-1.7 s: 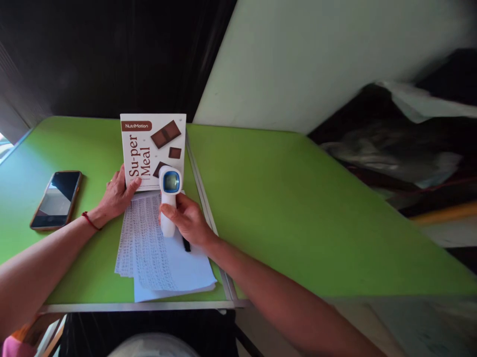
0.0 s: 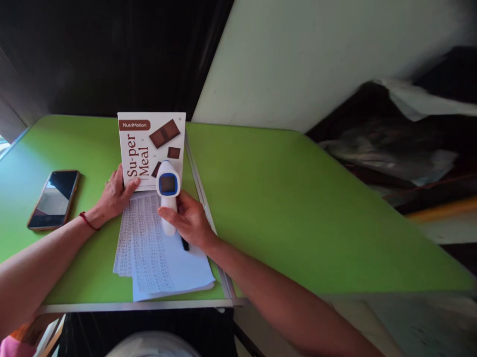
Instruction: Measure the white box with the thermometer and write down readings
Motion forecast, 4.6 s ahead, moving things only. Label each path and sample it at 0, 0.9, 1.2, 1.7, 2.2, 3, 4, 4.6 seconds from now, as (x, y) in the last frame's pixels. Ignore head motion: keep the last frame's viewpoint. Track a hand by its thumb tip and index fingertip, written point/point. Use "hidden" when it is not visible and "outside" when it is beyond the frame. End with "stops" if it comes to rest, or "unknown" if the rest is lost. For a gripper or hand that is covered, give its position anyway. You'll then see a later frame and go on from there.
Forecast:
white and blue infrared thermometer: (168, 194) (199, 182) (194, 186) stops
black pen: (184, 241) (184, 241) (184, 241) (190, 200) (202, 206) (200, 210) stops
left hand: (140, 179)/(137, 171) (133, 183)/(125, 159) (134, 187)/(122, 156) (184, 308)/(192, 257) (179, 304)/(190, 253) (181, 274)/(169, 225) stops
right hand: (154, 209)/(163, 202) (195, 192)/(205, 190) (173, 206)/(181, 202) (187, 199)/(183, 182) (177, 192)/(169, 201) (169, 208)/(172, 213) stops

